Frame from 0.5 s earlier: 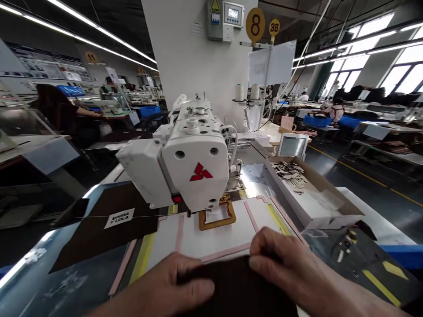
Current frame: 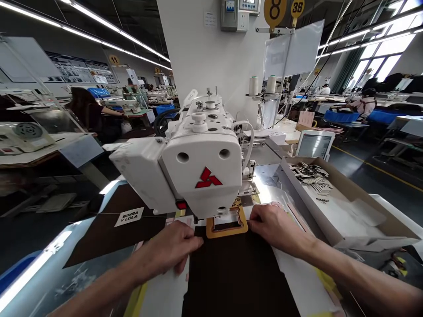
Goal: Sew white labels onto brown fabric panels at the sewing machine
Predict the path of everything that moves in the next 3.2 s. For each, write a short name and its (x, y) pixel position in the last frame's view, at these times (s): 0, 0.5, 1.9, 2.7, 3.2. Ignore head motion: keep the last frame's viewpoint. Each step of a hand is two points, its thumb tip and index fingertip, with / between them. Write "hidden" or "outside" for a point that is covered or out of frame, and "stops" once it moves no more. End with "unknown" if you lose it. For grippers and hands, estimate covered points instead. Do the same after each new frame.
brown fabric panel: (233, 269) (226, 254) (224, 234) stops
right hand: (254, 224)/(256, 229) (250, 207)/(249, 210) (260, 247)/(248, 234) (265, 278)/(258, 249) (267, 276)/(261, 254)

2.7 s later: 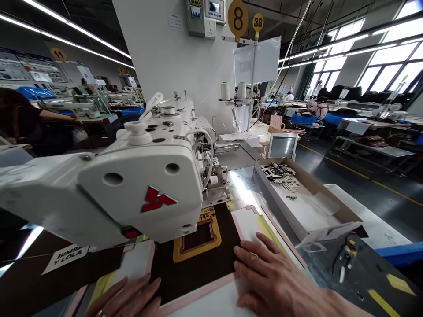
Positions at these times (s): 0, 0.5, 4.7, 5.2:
white BIMBA Y LOLA label: hidden hidden (258, 199) (202, 243)
right hand: (240, 300)/(233, 266) (241, 298)/(235, 271) (256, 190)/(263, 198) (204, 234)/(205, 237)

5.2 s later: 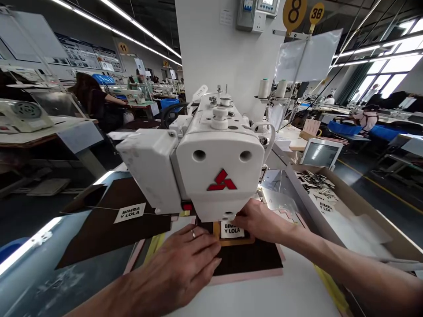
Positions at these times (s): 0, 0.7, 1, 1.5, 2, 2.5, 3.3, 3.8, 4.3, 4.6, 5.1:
brown fabric panel: (241, 251) (241, 251) (241, 251) (241, 251) (241, 251) (226, 248) (225, 249) (225, 256) (222, 240) (222, 242) (224, 243)
white BIMBA Y LOLA label: (232, 229) (231, 228) (231, 228) (225, 230) (223, 231) (224, 231) (226, 230) (226, 232) (226, 222) stops
left hand: (215, 259)/(225, 250) (219, 259)/(229, 238) (222, 258)/(229, 239) (211, 259)/(225, 234) (204, 262)/(219, 238) (204, 260)/(219, 237) (199, 263)/(216, 240) (200, 265)/(216, 242) (200, 254)/(211, 233) (199, 255)/(210, 237) (197, 258)/(209, 239)
right hand: (235, 221)/(236, 225) (241, 231)/(238, 235) (245, 245)/(235, 235) (232, 261)/(223, 236) (234, 270)/(222, 237) (234, 265)/(222, 240) (231, 262)/(222, 239) (233, 261)/(224, 242) (232, 240)/(223, 227) (233, 240)/(224, 228) (238, 239)/(228, 223)

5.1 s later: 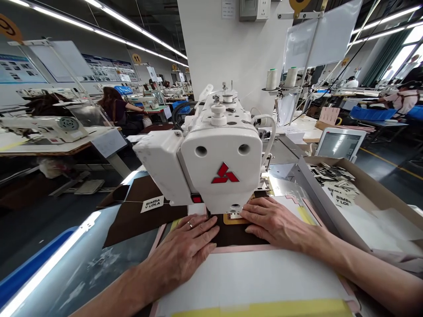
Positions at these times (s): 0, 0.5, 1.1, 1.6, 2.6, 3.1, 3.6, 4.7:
brown fabric panel: (230, 232) (229, 247) (233, 245) (232, 245) (236, 241) (237, 242) (238, 241) (238, 229)
white BIMBA Y LOLA label: (235, 215) (221, 223) (223, 220) (222, 220) (224, 221) (224, 221) (223, 220) (222, 214)
left hand: (209, 246)/(220, 230) (214, 243)/(224, 231) (223, 249)/(234, 230) (223, 250)/(234, 229) (221, 248)/(233, 229) (222, 248)/(234, 227) (222, 243)/(234, 224) (223, 237)/(229, 213)
right hand: (247, 231)/(237, 215) (238, 262)/(227, 233) (238, 258)/(229, 234) (234, 262)/(228, 231) (257, 281)/(247, 248) (256, 279)/(248, 248) (257, 277)/(248, 243) (261, 271)/(253, 240)

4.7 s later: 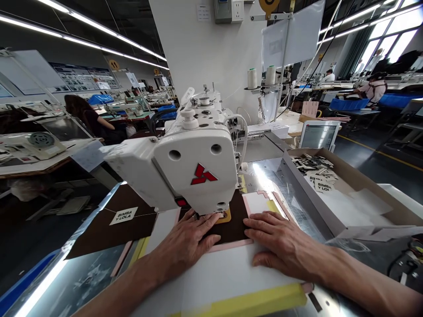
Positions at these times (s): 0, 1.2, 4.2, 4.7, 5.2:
brown fabric panel: (229, 227) (230, 255) hidden (199, 247) (191, 261)
white BIMBA Y LOLA label: (213, 215) (226, 243) hidden (200, 237) (196, 249)
thread snips on a cord: (408, 269) (408, 269) (408, 269) (415, 260) (308, 258)
left hand: (215, 238)/(220, 213) (196, 266)/(208, 267) unknown
right hand: (252, 264)/(244, 236) (259, 274)/(261, 283) outside/(418, 253) outside/(400, 255) (307, 269)/(296, 245)

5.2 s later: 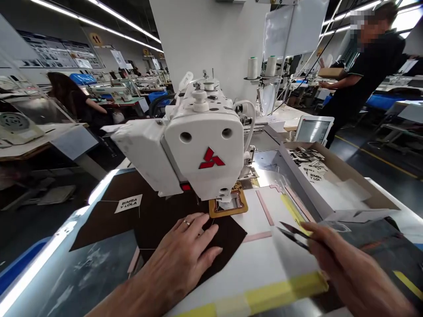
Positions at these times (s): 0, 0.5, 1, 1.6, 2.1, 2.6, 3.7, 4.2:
brown fabric panel: (192, 242) (191, 239) (186, 241) (186, 241) (185, 240) (187, 240) (186, 222) (185, 221)
white BIMBA Y LOLA label: (196, 232) (193, 245) (194, 243) (194, 243) (194, 243) (194, 244) hidden hidden
thread snips on a cord: (299, 237) (225, 241) (217, 244) (216, 244) (215, 243) (219, 240) (218, 221) (220, 227)
left hand: (214, 245)/(218, 229) (200, 266)/(208, 248) (205, 267)/(210, 250) (205, 268)/(210, 249) (205, 269)/(211, 250) (212, 286)/(210, 251) (190, 223)/(197, 215) (189, 224)/(198, 218)
right hand: (298, 245)/(289, 226) (228, 248)/(222, 227) (222, 250)/(217, 233) (227, 253)/(217, 233) (230, 258)/(215, 234) (225, 252)/(221, 231) (212, 226)/(216, 237) (218, 234)/(221, 228)

